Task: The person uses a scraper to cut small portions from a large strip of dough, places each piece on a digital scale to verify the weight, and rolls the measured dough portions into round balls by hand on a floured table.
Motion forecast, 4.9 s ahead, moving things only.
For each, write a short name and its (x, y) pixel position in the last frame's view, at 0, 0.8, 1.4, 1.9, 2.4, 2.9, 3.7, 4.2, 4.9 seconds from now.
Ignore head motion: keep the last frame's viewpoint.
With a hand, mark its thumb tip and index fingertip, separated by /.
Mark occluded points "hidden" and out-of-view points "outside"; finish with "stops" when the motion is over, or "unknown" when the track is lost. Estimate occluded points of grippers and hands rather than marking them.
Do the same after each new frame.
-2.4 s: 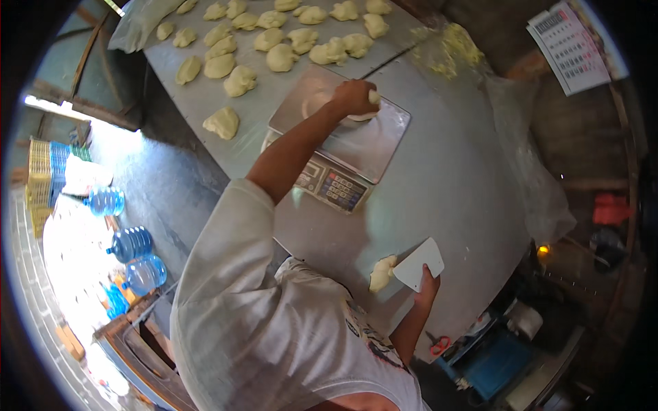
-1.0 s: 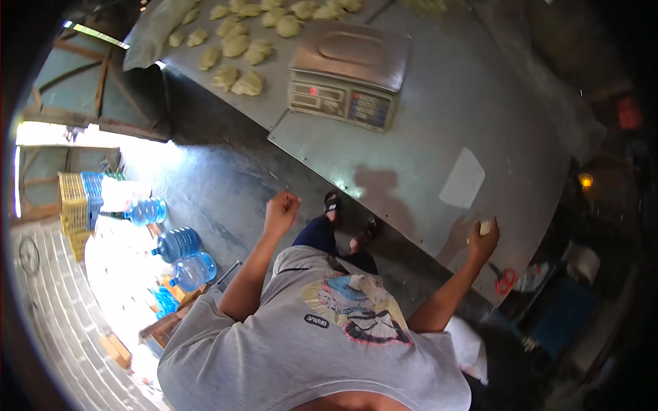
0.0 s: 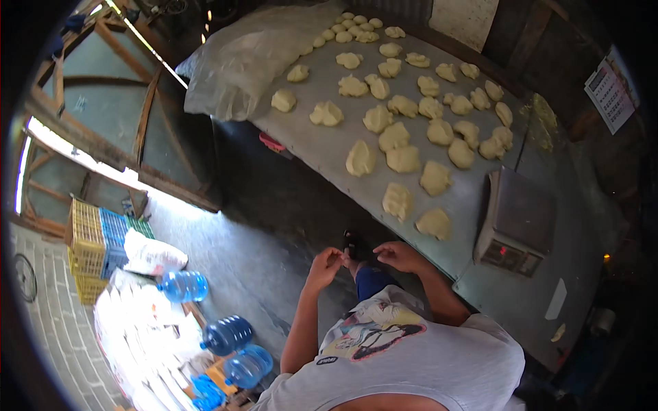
dough portion: (395, 33) (395, 33) (401, 34) (349, 83) (328, 108) (317, 78) (322, 151) (309, 119) (321, 190)
left hand: (340, 255)/(339, 254) (362, 43)/(359, 39) (400, 35)/(403, 30) (342, 75)/(348, 81) (311, 95)/(324, 101) (310, 82)/(322, 88) (290, 120)/(299, 123) (316, 107)/(324, 115) (345, 174)/(340, 190)
right hand: (379, 256)/(375, 250) (396, 121)/(398, 122) (372, 109)/(370, 116) (354, 68)/(356, 81) (331, 102)/(338, 110) (313, 73)/(325, 82) (310, 134)/(316, 140) outside/(418, 403) unknown

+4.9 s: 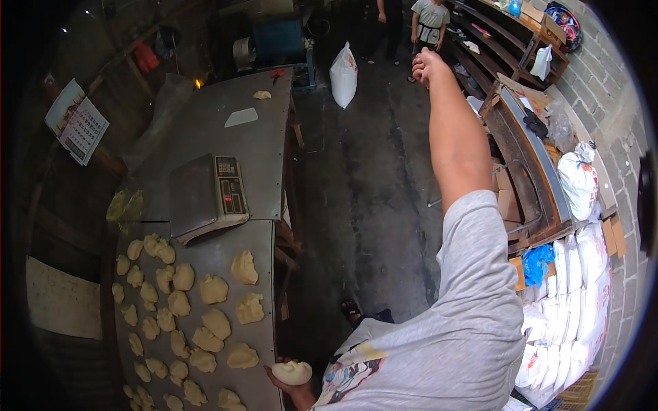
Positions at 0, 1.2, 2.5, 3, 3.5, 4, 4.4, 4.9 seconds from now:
dough portion: (292, 372) (236, 410) hidden outside hidden (123, 376) stops
dough portion: (146, 396) (146, 396) (146, 396) (146, 396) (146, 396) (146, 396) outside outside
left hand: (264, 364)/(279, 359) outside/(222, 399) outside outside outside outside outside outside
right hand: (423, 45)/(419, 54) (215, 409)/(219, 400) outside outside unknown

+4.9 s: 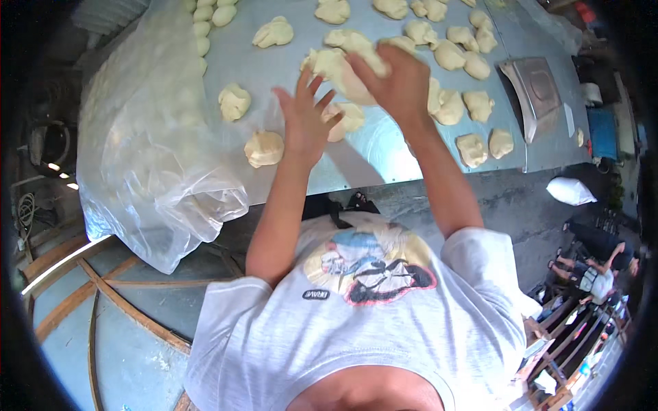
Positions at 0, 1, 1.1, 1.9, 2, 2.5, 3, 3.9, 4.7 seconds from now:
dough portion: (355, 74) (364, 94) (368, 97) (368, 180) (368, 199) (380, 139) (280, 64) outside outside
dough portion: outside outside outside outside outside outside outside outside (393, 109)
left hand: (278, 84)/(313, 73) (325, 102)/(334, 103) (334, 102)/(341, 104) (330, 158)/(332, 136) (350, 184)/(352, 154) (343, 117)/(354, 85) (237, 38)/(252, 28) (229, 58)/(239, 59) (296, 117)/(316, 114)
right hand: (350, 59)/(370, 55) (352, 102)/(370, 94) (355, 103)/(373, 94) (372, 159)/(367, 156) (368, 165)/(349, 154) (435, 123)/(388, 119) (298, 31)/(278, 41) outside (372, 104)/(387, 104)

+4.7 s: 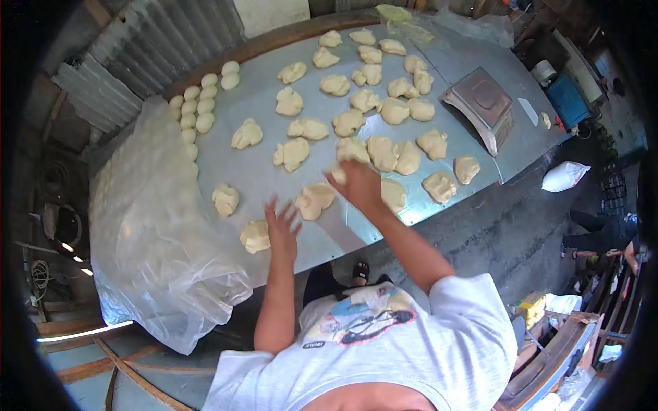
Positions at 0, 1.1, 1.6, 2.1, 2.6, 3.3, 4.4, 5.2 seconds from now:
dough portion: (339, 176) (302, 181) (283, 195) (328, 259) (307, 245) (235, 162) (221, 94) (227, 97)
dough portion: (247, 135) (247, 135) (247, 135) (247, 135) (247, 135) (247, 135) (247, 135) (265, 138)
left hand: (268, 204)/(286, 199) (273, 190)/(280, 179) (277, 199)/(275, 189) (301, 253)/(298, 227) (258, 227)/(281, 198) (212, 167)/(226, 158) (204, 177)/(205, 177) (247, 117)/(269, 119)
right hand: (325, 177)/(339, 173) (288, 181)/(299, 173) (284, 193)/(293, 186) (308, 216)/(296, 220) (293, 221)/(297, 217) (267, 123)/(266, 144) (228, 107)/(223, 91) (255, 118)/(266, 113)

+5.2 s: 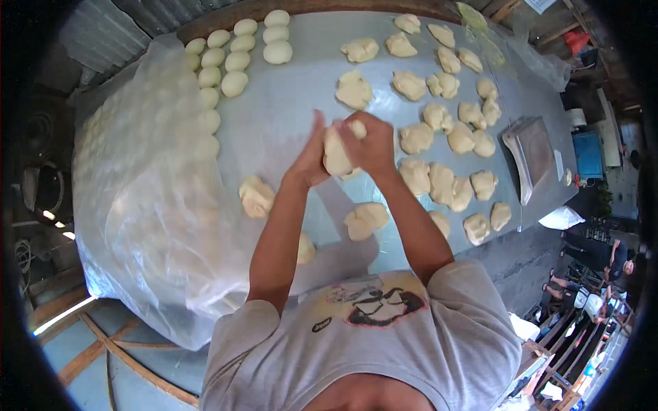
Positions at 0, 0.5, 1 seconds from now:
dough portion: (340, 149) (397, 245) (396, 234)
left hand: (322, 112)/(344, 117) (368, 238)/(367, 209) (377, 235)/(377, 219)
right hand: (337, 120)/(350, 115) (412, 234)/(415, 220) (405, 236)/(399, 224)

